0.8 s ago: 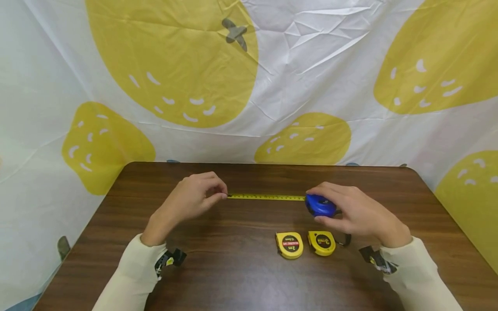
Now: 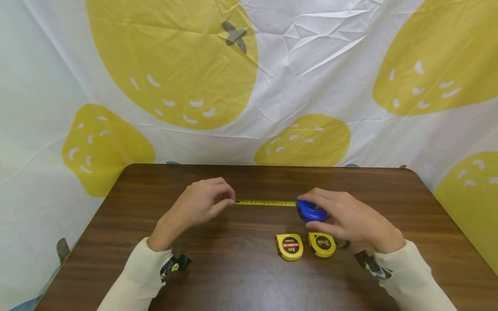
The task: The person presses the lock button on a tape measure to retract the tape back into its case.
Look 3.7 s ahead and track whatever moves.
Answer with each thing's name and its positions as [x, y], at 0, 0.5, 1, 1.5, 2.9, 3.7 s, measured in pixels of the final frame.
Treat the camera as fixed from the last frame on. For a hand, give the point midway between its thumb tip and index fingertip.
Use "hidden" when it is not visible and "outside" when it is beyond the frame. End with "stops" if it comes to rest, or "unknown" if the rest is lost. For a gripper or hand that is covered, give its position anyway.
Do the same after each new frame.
blue tape measure: [312, 211] [308, 213] [304, 214] [298, 217] [283, 222] [279, 225]
left hand: [238, 199] [240, 201] [244, 203] [248, 206] [260, 212] [261, 212]
right hand: [301, 210] [298, 211] [294, 211] [288, 214] [275, 219] [273, 221]

